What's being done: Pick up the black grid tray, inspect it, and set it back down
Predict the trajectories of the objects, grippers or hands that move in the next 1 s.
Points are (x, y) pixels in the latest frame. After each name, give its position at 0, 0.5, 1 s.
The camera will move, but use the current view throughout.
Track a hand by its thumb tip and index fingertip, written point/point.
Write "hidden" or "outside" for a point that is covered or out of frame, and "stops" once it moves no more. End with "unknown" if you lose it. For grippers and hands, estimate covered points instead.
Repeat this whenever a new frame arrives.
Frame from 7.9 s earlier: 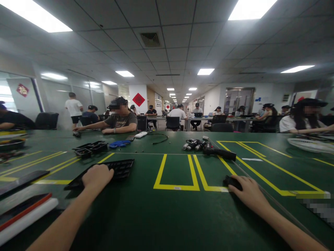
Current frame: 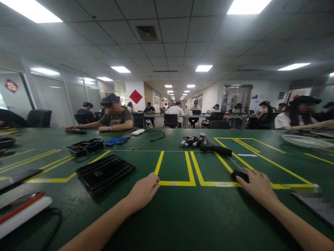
left hand: (160, 185)/(161, 187) (128, 159)/(129, 161) (107, 162)/(100, 168)

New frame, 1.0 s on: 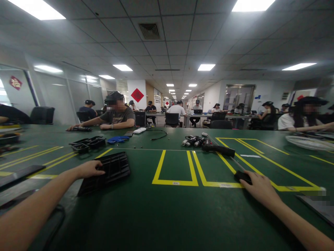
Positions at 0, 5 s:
right hand: (242, 179)/(244, 172) (236, 181)/(235, 173)

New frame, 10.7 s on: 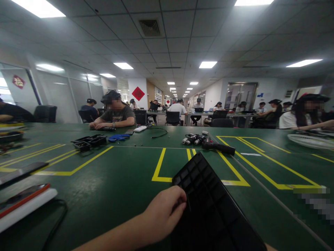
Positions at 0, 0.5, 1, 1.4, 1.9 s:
black grid tray: (213, 208) (213, 208) (180, 179) (107, 164) (110, 165)
small black device: hidden hidden (216, 184) (234, 177) (234, 177)
left hand: (182, 205)/(185, 208) (189, 211)/(184, 198) (167, 179)/(162, 173) (117, 162)/(107, 170) (163, 178)/(164, 180)

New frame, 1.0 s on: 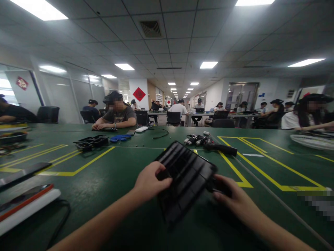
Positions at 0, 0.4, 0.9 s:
black grid tray: (183, 180) (110, 164) (112, 165)
small black device: (218, 186) (236, 178) (237, 179)
left hand: (169, 180)/(164, 174) (119, 163)/(109, 170) (164, 179)/(166, 181)
right hand: (217, 190)/(214, 177) (236, 180)/(238, 171) (235, 176)/(238, 169)

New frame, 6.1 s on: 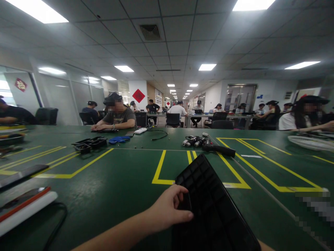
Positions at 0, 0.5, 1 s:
black grid tray: (213, 209) (156, 161) (109, 168)
small black device: hidden (223, 178) (237, 179)
left hand: (191, 217)/(187, 196) (149, 165)/(143, 166) (118, 165)/(112, 169)

